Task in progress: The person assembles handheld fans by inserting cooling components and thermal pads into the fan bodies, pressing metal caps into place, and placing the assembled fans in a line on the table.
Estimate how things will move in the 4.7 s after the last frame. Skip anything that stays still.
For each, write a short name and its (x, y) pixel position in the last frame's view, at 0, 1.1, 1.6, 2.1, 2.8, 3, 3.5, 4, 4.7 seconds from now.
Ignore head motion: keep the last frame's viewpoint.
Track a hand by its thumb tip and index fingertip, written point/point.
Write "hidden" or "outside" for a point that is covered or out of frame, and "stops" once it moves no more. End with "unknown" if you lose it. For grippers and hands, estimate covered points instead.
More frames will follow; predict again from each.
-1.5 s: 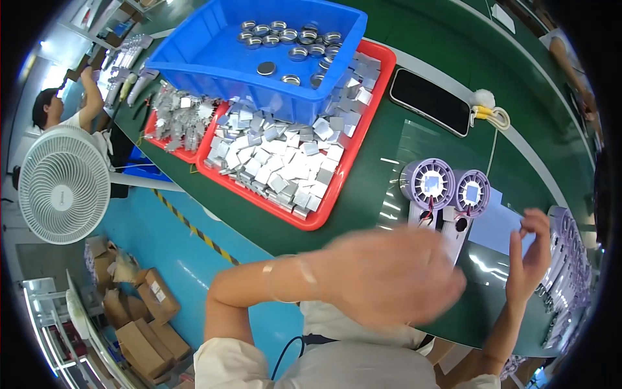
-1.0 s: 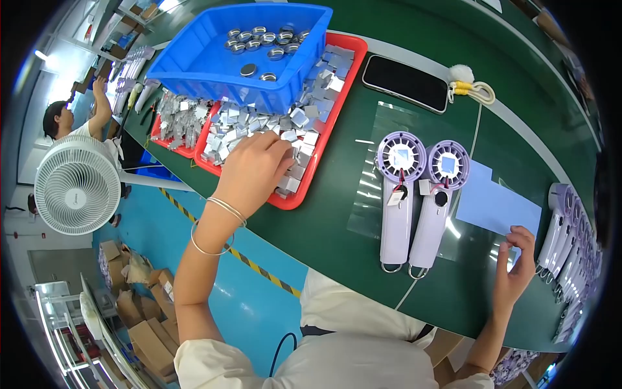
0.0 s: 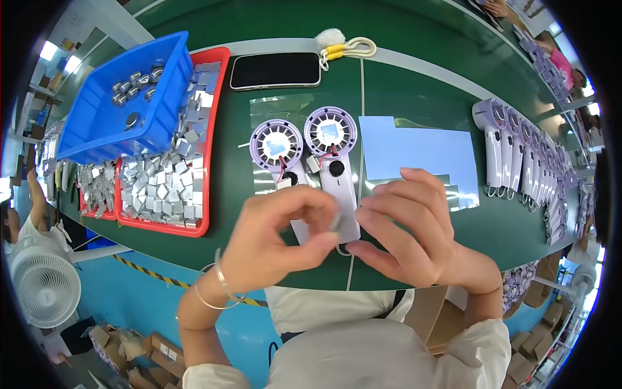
square silver metal plate: (337, 223) (383, 207) (350, 142) (340, 136) (333, 134) stops
left hand: (327, 235)/(327, 211) (345, 233)/(341, 231) (348, 237)/(341, 235) (352, 238)/(342, 237) (351, 238)/(341, 236) (353, 235)/(342, 232) (249, 151)/(317, 140) (222, 129)/(304, 126) (220, 118)/(303, 117)
right hand: (362, 230)/(364, 210) (389, 216)/(388, 201) (365, 158)/(358, 132) (356, 149)/(343, 128) (349, 145)/(339, 129) (346, 144)/(340, 130) (348, 162)/(327, 134) (302, 172)/(284, 148) (308, 174)/(295, 160)

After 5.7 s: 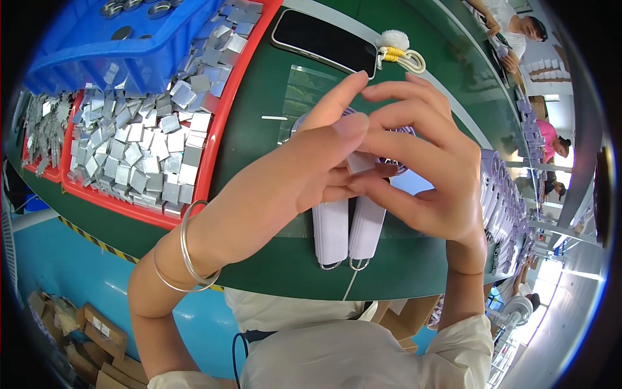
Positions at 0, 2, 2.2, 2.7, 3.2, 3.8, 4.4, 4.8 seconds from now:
square silver metal plate: (361, 161) (332, 141) stops
small blue thermal pad: hidden hidden hidden hidden hidden hidden (400, 168) (373, 167)
left hand: (331, 95)/(357, 90) (327, 177)/(331, 104) (332, 183)/(332, 85) (338, 268)/(366, 236) (338, 259)/(355, 233) (340, 261)/(359, 236) (356, 257)/(367, 236) (359, 259)/(366, 241)
right hand: (367, 181)/(359, 147) (352, 155)/(348, 134) (402, 148)/(404, 116) (436, 178)/(443, 164) (395, 152)/(405, 139) (399, 148)/(404, 145) (414, 166)/(427, 147) (388, 163)/(401, 147)

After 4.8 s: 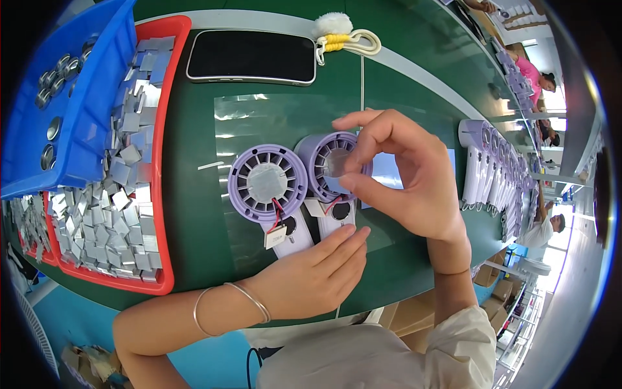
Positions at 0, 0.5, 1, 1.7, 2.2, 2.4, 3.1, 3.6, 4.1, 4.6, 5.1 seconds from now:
small blue thermal pad: (336, 184) (337, 171) (340, 169) (345, 168) stops
right hand: (347, 180)/(356, 163) (351, 166)/(361, 150) (354, 164)/(365, 149) (387, 157)/(392, 144) (372, 153)/(377, 129) (390, 148)/(390, 138) (389, 138)/(390, 135) (391, 146)/(389, 143) (390, 141)/(394, 132) (387, 149)/(390, 139) (388, 147)/(390, 136)

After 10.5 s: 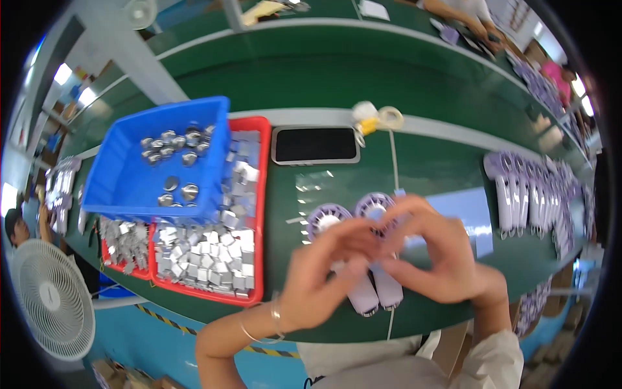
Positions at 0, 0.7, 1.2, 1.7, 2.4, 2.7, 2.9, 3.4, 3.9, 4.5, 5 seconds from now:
small blue thermal pad: hidden (348, 227) (342, 228) (329, 237) (333, 230) stops
white wired cooling chip: hidden (366, 245) (366, 245) (366, 245) (366, 245) (366, 245) (366, 245) (366, 245) (366, 245) (379, 231) (389, 226)
left hand: (363, 263)/(366, 220) (340, 235)/(337, 221) (330, 262)/(324, 196) (332, 258)/(329, 207) (334, 261)/(329, 208) (334, 261)/(330, 206) (334, 261)/(329, 208) (332, 260)/(326, 209) (326, 261)/(324, 204) (342, 250)/(351, 218) (377, 233)/(376, 224)
right hand: (386, 263)/(391, 252) (358, 223)/(357, 205) (357, 226)/(358, 220) (350, 240)/(352, 234) (355, 228)/(356, 228) (356, 228)/(357, 228) (356, 228)/(358, 228) (361, 224)/(362, 217) (406, 251)/(381, 241) (388, 235)/(388, 228) (399, 232)/(395, 222)

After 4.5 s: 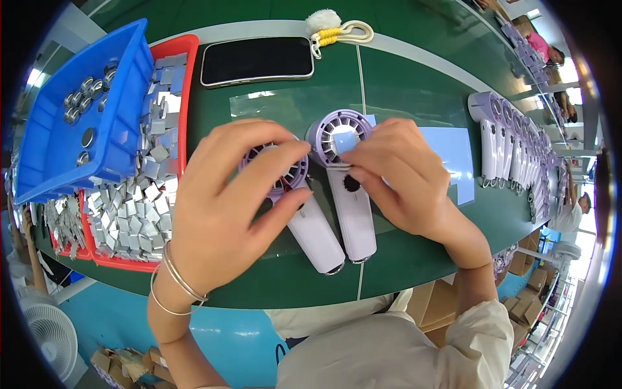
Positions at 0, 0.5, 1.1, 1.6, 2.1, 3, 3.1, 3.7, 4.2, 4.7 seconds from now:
white wired cooling chip: (338, 166) (353, 159) (354, 148) (346, 142) (352, 139) stops
white wired cooling chip: (289, 211) (289, 211) (289, 211) (289, 211) (289, 211) (290, 206) (290, 206) (291, 203) (296, 200) (311, 215)
left hand: (288, 194)/(296, 148) (336, 169)/(334, 156) (337, 172)/(340, 148) (361, 235)/(360, 213) (367, 238)/(358, 210) (344, 228)/(350, 210) (333, 226)/(339, 210) (300, 205)/(295, 201) (301, 206)/(298, 198) (303, 211)/(304, 207)
right hand: (351, 170)/(352, 161) (365, 166)/(361, 154) (358, 161)/(357, 141) (358, 156)/(350, 132) (350, 143)/(375, 145) (365, 134)/(399, 138) (363, 134)/(397, 138) (361, 146)/(390, 148) (358, 162)/(382, 159) (326, 209)/(310, 198)

